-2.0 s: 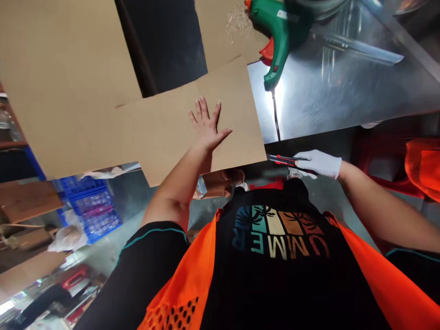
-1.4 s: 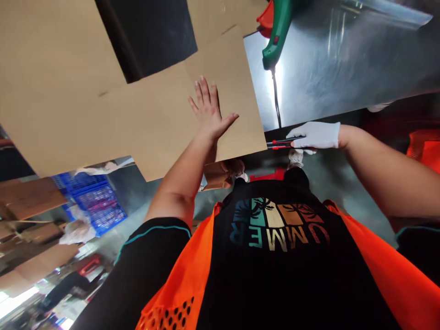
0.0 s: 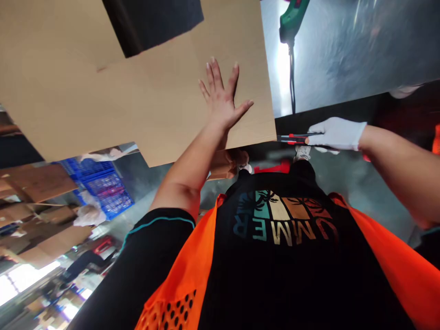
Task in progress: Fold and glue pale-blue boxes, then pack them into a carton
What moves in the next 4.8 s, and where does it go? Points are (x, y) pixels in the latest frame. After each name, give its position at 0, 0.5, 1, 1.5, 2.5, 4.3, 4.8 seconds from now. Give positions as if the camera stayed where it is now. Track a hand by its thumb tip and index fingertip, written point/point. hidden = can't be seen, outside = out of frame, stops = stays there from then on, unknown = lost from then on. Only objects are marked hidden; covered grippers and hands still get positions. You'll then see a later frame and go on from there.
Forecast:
red and black utility knife: (296, 139) (289, 142) (253, 150) (266, 144) (208, 157) hidden outside
folded brown cardboard sheet: (203, 92) (202, 91) (205, 93) (218, 88) (227, 91) (220, 91) (207, 100)
left hand: (257, 103)/(233, 65) (254, 102)/(233, 64) (252, 102)/(233, 63) (258, 86)/(241, 41) (234, 120)/(225, 84) (175, 138)/(155, 139) (170, 150)/(169, 154)
right hand: (298, 141)/(312, 144) (288, 145)/(300, 149) (257, 153)/(269, 160) (272, 148)/(283, 156) (218, 159)/(225, 164) unknown

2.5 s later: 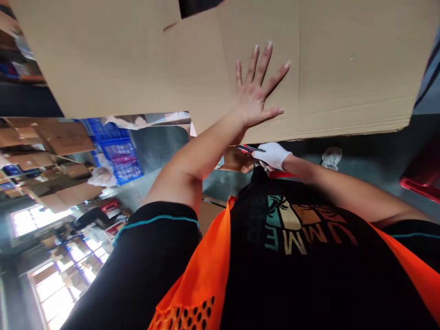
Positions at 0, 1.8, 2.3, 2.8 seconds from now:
folded brown cardboard sheet: (289, 73) (278, 72) (275, 79) (218, 109)
left hand: (285, 112)/(287, 64) (210, 121)/(187, 117) (206, 133)/(202, 138) unknown

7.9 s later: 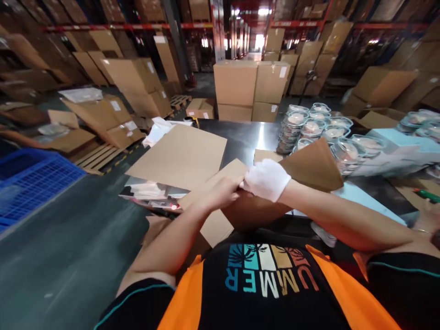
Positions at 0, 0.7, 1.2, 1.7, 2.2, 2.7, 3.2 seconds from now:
folded brown cardboard sheet: (278, 188) (279, 191) (276, 205) (264, 197) (257, 206) (266, 211) (256, 208)
left hand: (248, 189)/(252, 180) (240, 200)/(239, 200) (248, 196)/(248, 199) (239, 197)/(240, 195) (238, 219)/(248, 211) (242, 221)/(263, 212) (242, 223)/(248, 222)
right hand: (240, 186)/(251, 187) (305, 159)/(316, 167) (273, 177)/(277, 186) (277, 182)/(270, 159) (277, 193)/(276, 190) unknown

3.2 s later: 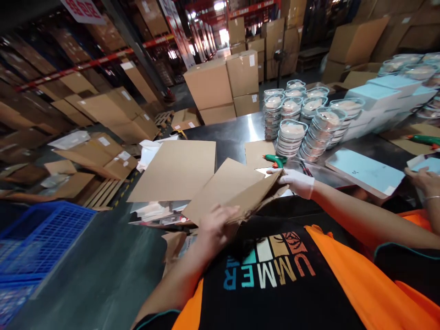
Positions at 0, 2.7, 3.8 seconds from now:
folded brown cardboard sheet: (246, 197) (217, 180) (205, 178)
left hand: (233, 214)/(240, 212) (193, 192)/(188, 192) (173, 198)/(168, 199)
right hand: (272, 178)/(267, 179) (250, 163)/(258, 163) (257, 171)/(261, 178)

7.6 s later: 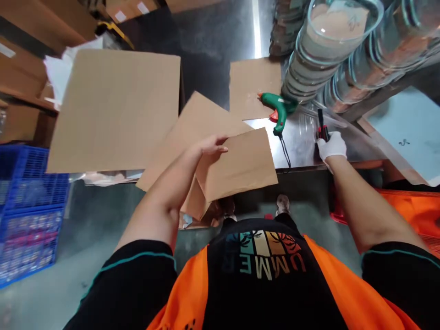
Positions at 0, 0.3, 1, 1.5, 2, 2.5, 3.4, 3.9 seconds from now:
red and black utility knife: (322, 131) (302, 185) (296, 194) (289, 187) (289, 191) (262, 195) (258, 194) (247, 195)
folded brown cardboard sheet: hidden (239, 158) (244, 157) (245, 157) (245, 157) stops
right hand: (317, 140)/(329, 139) (301, 186)/(302, 184) (294, 192)/(302, 198) (290, 188)/(298, 191) (283, 190)/(291, 196) (261, 197)/(268, 201) (256, 198)/(262, 202) (247, 199)/(253, 203)

